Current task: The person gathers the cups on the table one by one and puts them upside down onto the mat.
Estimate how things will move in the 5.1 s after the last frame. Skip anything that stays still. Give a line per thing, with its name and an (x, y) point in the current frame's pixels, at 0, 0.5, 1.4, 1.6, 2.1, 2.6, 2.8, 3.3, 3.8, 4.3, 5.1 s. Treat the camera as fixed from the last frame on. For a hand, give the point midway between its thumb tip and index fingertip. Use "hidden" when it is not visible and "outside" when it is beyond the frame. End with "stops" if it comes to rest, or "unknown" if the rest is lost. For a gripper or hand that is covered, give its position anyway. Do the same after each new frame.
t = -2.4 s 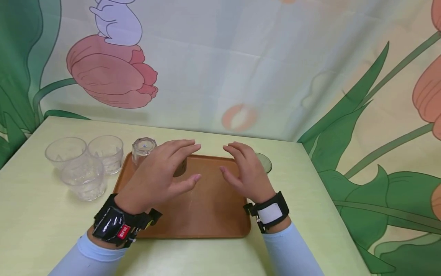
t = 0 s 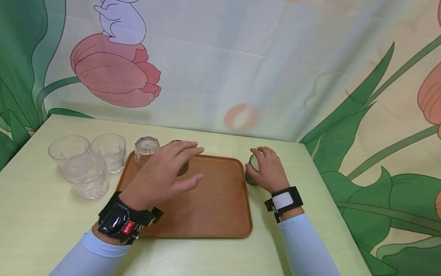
smoky green faceted glass: (254, 169) (254, 169) (254, 169) (254, 169) (255, 169) (254, 169) (254, 169) (250, 168) (245, 169) (240, 169) (232, 170)
right hand: (241, 155) (241, 156) (240, 157) (240, 157) (241, 157) (241, 158) (240, 157) (237, 157) (233, 157) (228, 158) (221, 158)

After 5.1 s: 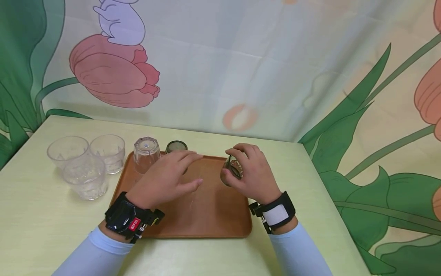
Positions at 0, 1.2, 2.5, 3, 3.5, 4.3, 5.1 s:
smoky green faceted glass: (232, 169) (219, 172) (213, 170) stops
right hand: (221, 158) (211, 158) (208, 157) (209, 157) (208, 158) (207, 160) (211, 168)

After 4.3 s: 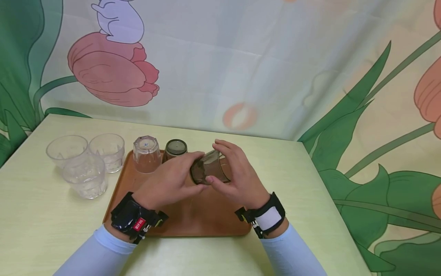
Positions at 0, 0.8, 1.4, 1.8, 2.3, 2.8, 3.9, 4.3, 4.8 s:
right hand: (207, 158) (211, 167) (212, 167) (214, 167) (215, 166) (215, 166) (228, 160) (235, 161) (235, 169)

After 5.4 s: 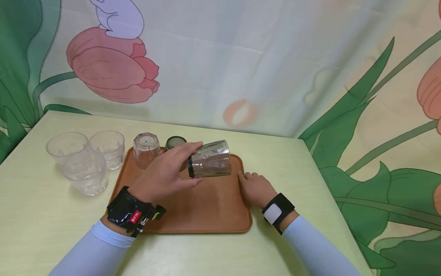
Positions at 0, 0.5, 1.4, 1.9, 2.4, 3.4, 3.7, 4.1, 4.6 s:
left hand: (200, 160) (200, 160) (198, 154) (201, 151) (203, 151) stops

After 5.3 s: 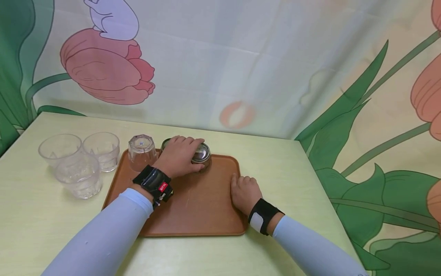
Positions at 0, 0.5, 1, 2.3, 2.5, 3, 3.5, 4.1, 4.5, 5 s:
right hand: (228, 175) (228, 175) (228, 175) (229, 175) (228, 175) (228, 175) (229, 175) (229, 176) (229, 173) (217, 152)

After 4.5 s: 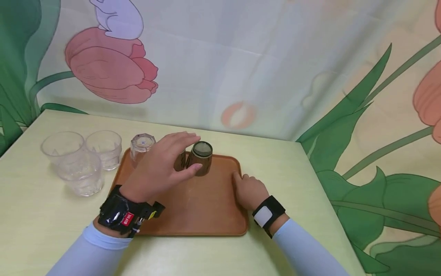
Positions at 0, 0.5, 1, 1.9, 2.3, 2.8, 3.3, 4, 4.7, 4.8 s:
left hand: (197, 151) (196, 151) (193, 149) (186, 146) (182, 145) (167, 142) (149, 145) (123, 149) (109, 155) (109, 155)
right hand: (230, 174) (219, 152) (210, 150) (204, 153) (201, 155) stops

